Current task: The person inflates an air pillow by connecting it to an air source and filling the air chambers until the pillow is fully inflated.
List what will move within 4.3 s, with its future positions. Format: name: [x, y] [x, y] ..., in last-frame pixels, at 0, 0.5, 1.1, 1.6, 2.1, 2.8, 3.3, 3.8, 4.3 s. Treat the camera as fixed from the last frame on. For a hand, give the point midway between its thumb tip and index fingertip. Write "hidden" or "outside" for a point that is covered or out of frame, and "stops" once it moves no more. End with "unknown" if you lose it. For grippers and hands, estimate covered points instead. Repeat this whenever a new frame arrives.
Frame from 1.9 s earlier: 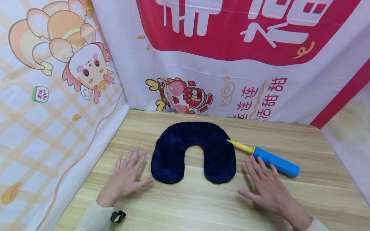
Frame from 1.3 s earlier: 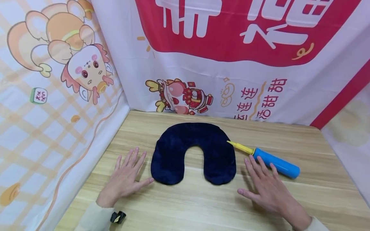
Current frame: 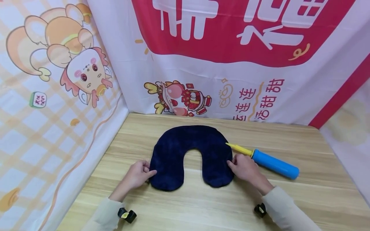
navy U-shaped inflatable neck pillow: [193, 138] [187, 140] [188, 139] [188, 140] [194, 143] [204, 156] [205, 157] [201, 168] [199, 168]
left hand: [151, 170] [144, 172] [141, 152] [136, 163] [139, 148] [154, 167] [155, 171] [153, 153] [189, 195]
right hand: [228, 165] [221, 167] [209, 185] [218, 167] [210, 183] [221, 174] [219, 175] [207, 190] [210, 197]

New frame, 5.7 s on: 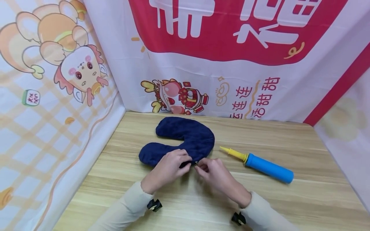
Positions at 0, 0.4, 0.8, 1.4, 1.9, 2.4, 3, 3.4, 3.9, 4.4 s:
navy U-shaped inflatable neck pillow: [195, 144] [194, 145] [195, 145] [189, 152] [187, 153] [182, 156] [180, 159] [180, 159] [181, 161] [181, 170]
left hand: [189, 163] [191, 165] [190, 166] [180, 168] [181, 169] [171, 166] [189, 171] [190, 170] [189, 176] [168, 185]
right hand: [193, 168] [195, 168] [197, 169] [194, 169] [194, 170] [201, 167] [196, 174] [208, 164] [211, 160] [216, 169]

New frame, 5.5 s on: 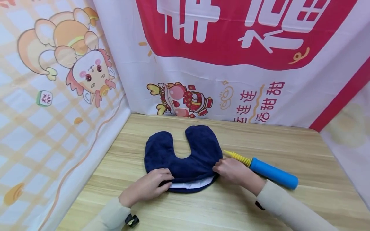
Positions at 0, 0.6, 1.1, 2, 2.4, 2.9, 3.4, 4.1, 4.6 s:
navy U-shaped inflatable neck pillow: [186, 172] [187, 172] [187, 172] [187, 171] [187, 171] [187, 170] [189, 169] [191, 167] [191, 161]
left hand: [171, 182] [165, 169] [181, 172] [188, 175] [188, 175] [189, 167] [191, 165] [191, 162] [192, 156]
right hand: [215, 173] [210, 161] [209, 160] [189, 177] [188, 175] [189, 167] [203, 164] [267, 169] [269, 173]

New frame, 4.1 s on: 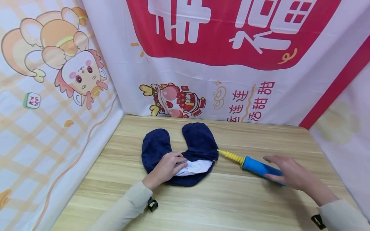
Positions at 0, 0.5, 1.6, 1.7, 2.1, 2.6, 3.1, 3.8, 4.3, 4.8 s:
navy U-shaped inflatable neck pillow: [185, 167] [186, 161] [186, 158] [186, 158] [187, 158] [187, 158] [187, 158] [186, 159] stops
blue hand pump with yellow nozzle: [257, 167] [257, 168] [247, 158] [243, 160] [232, 164] [227, 164] [228, 164] [225, 164] [219, 164] [224, 166]
left hand: [186, 162] [186, 156] [187, 153] [188, 153] [188, 153] [188, 154] [188, 154] [187, 153] [185, 155] [186, 156]
right hand: [259, 167] [262, 171] [252, 166] [250, 167] [238, 170] [232, 169] [232, 169] [227, 169] [221, 169] [229, 169]

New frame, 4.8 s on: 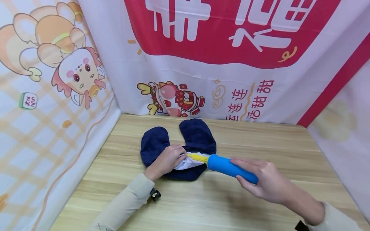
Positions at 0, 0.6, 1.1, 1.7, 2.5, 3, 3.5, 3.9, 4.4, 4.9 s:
navy U-shaped inflatable neck pillow: [183, 160] [183, 162] [181, 160] [176, 151] stops
blue hand pump with yellow nozzle: [225, 166] [224, 163] [216, 166] [208, 161] [204, 169] [213, 175] [234, 185] [211, 174] [209, 172] [228, 184]
left hand: [185, 155] [183, 158] [181, 156] [179, 149] [191, 147] [191, 148] [190, 146] [189, 148] stops
right hand: [229, 169] [230, 164] [217, 169] [212, 165] [206, 176] [215, 184] [235, 196] [211, 183] [210, 180] [228, 195]

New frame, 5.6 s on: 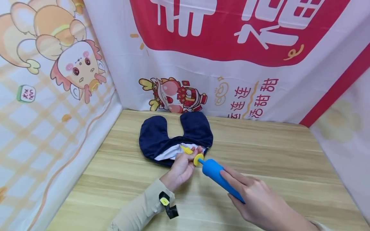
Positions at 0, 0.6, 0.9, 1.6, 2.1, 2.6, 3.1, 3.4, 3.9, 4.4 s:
blue hand pump with yellow nozzle: [218, 175] [220, 178] [207, 171] [239, 190] [204, 171] [230, 184] [211, 170] [204, 168] [238, 187] [204, 168]
left hand: [194, 149] [189, 148] [192, 153] [190, 151] [191, 153] [189, 148] [186, 147] [191, 149] [188, 146] [187, 148]
right hand: [220, 183] [222, 187] [209, 179] [239, 203] [207, 180] [234, 199] [211, 178] [207, 177] [238, 198] [206, 175]

